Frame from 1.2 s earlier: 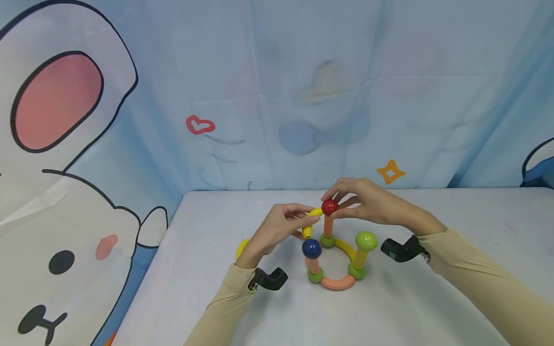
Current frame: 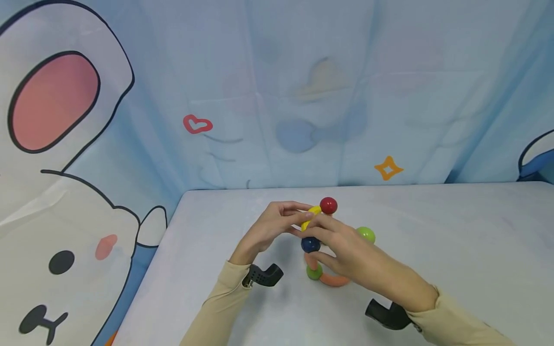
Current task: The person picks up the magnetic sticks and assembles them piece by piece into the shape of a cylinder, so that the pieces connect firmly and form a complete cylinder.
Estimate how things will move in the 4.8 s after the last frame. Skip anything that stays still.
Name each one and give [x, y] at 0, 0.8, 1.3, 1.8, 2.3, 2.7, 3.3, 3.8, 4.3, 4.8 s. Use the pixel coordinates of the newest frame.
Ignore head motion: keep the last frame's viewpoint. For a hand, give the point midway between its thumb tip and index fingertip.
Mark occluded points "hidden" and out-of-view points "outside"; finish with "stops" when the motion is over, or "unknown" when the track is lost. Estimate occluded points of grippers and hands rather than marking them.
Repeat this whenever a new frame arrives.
yellow curved magnetic stick: [309, 215] [309, 217] [309, 216] [309, 216] [315, 212] [329, 207] [341, 212] [342, 212] [346, 213] [352, 217]
left hand: [327, 212] [327, 211] [316, 237] [329, 257] [326, 255] [325, 244] [323, 236] [321, 249] [322, 245] [323, 242]
right hand: [320, 247] [345, 220] [380, 219] [355, 239] [360, 245] [370, 255] [375, 283] [368, 253] [364, 260] [375, 240]

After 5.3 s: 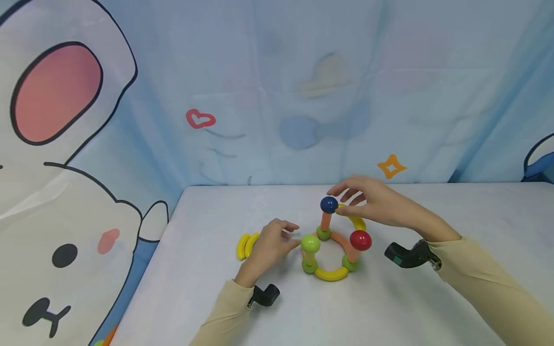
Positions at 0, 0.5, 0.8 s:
left hand: [313, 234] [285, 233] [279, 232]

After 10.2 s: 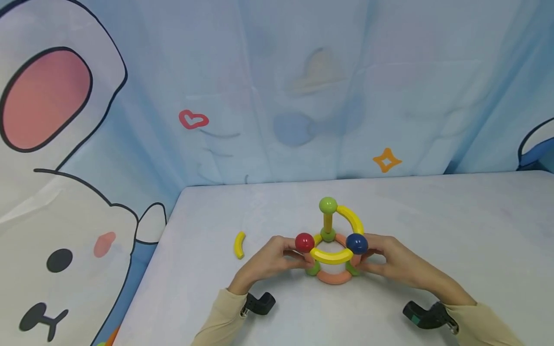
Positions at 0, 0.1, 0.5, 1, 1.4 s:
left hand: [325, 262] [325, 262] [326, 262] [314, 252] [263, 226]
right hand: [365, 262] [365, 262] [367, 263] [381, 221] [352, 199]

